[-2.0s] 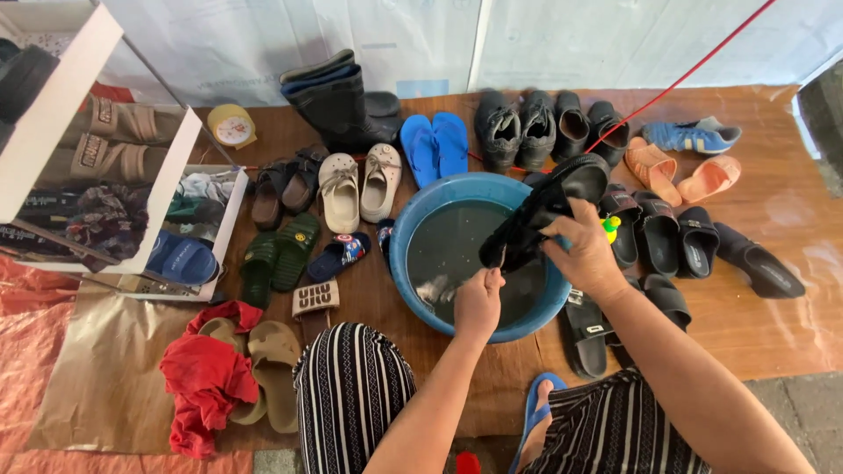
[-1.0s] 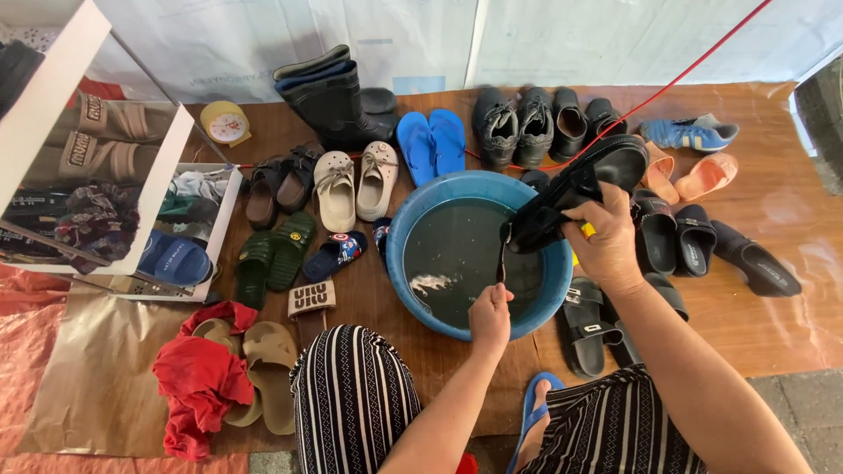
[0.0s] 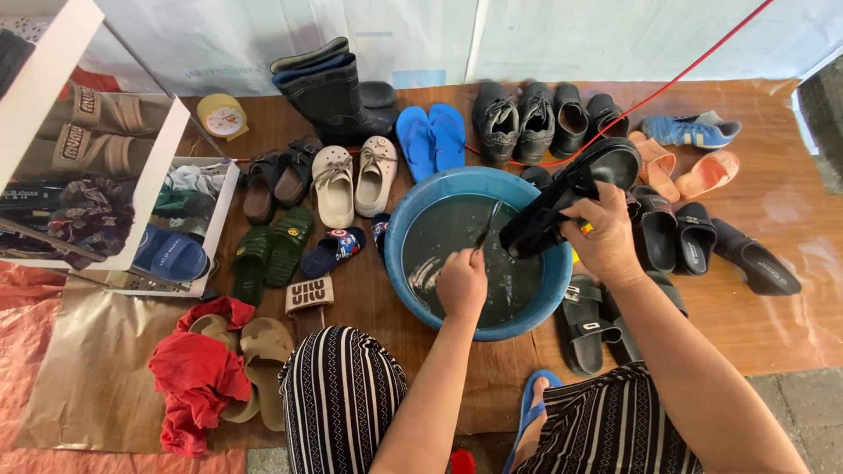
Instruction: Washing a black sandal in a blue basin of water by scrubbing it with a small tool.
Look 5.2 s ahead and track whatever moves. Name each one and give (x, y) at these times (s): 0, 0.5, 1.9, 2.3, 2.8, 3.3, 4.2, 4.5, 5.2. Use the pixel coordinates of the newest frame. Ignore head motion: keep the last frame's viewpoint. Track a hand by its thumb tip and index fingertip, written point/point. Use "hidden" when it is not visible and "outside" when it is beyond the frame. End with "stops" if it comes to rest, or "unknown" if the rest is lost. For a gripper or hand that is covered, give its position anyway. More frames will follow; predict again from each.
black sandal: (569, 198) (567, 206) (570, 201) (570, 205) (571, 203) (575, 203) (585, 201) (583, 204) (598, 204)
dark toothbrush: (482, 238) (499, 256) (523, 254) (521, 259) (521, 262) (518, 265) (515, 265) (524, 259) (512, 265)
left hand: (476, 255)/(477, 260) (494, 262)/(493, 266) (520, 267)/(533, 280) (518, 269)/(533, 280) (517, 271)/(530, 284) (512, 279)/(525, 290) (513, 282)/(524, 292) (519, 277)/(529, 286) (508, 284)/(518, 292)
right hand: (566, 222)/(569, 213) (568, 227)/(571, 216) (567, 231)/(562, 225) (558, 239)/(552, 233) (557, 237)/(552, 234) (565, 233)/(559, 230) (572, 225)/(571, 217) (583, 218)/(586, 209) (589, 212)/(595, 206)

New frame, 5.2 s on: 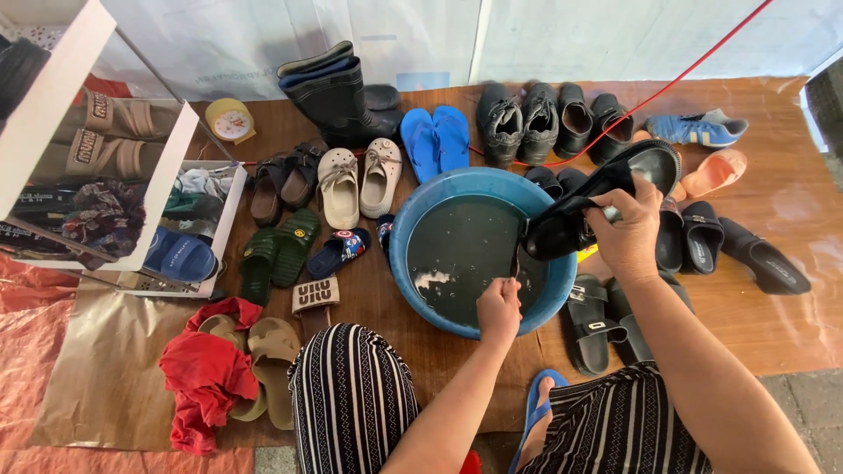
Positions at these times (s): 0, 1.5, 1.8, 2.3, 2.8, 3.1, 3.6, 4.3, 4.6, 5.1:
black sandal: (599, 200) (596, 200) (601, 194) (599, 190) (564, 204) (579, 200) (582, 197) (594, 192) stops
dark toothbrush: (515, 262) (522, 254) (500, 251) (502, 262) (520, 242) (522, 245) (516, 255) (527, 258) (508, 260) (504, 271)
left hand: (511, 281)/(521, 289) (516, 267)/(519, 265) (499, 267)/(504, 271) (500, 279)/(506, 285) (515, 254)/(522, 259) (511, 264)/(518, 266) (506, 269)/(509, 272) (523, 273)/(528, 278) (508, 279)/(515, 284) (504, 286)/(512, 295)
right hand: (591, 209)/(597, 202) (591, 210)/(597, 204) (598, 208)/(603, 202) (590, 212)/(593, 202) (556, 234)/(553, 224) (571, 226)/(567, 218) (576, 220)/(572, 215) (587, 211)/(588, 203) (597, 206)/(598, 199) (591, 206)/(591, 202)

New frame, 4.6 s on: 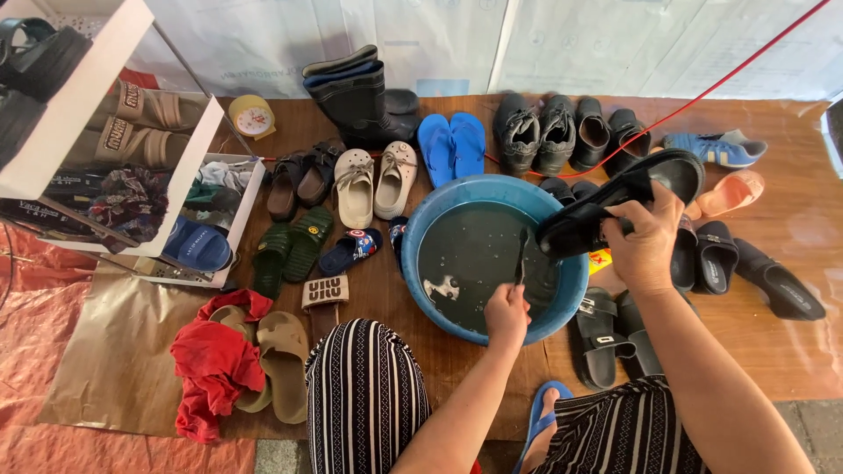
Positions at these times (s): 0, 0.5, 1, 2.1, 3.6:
black sandal: (616, 204) (614, 205) (606, 213) (558, 223) (373, 307)
dark toothbrush: (520, 269) (515, 279) (502, 299) (536, 213) (368, 337)
left hand: (519, 288)/(525, 293) (514, 295)/(522, 305) (488, 319)/(496, 323) (545, 229)/(544, 247) (370, 345)/(368, 345)
right hand: (612, 220)/(614, 213) (606, 220)/(607, 215) (607, 224)/(606, 218) (568, 217)/(569, 204) (368, 281)/(361, 274)

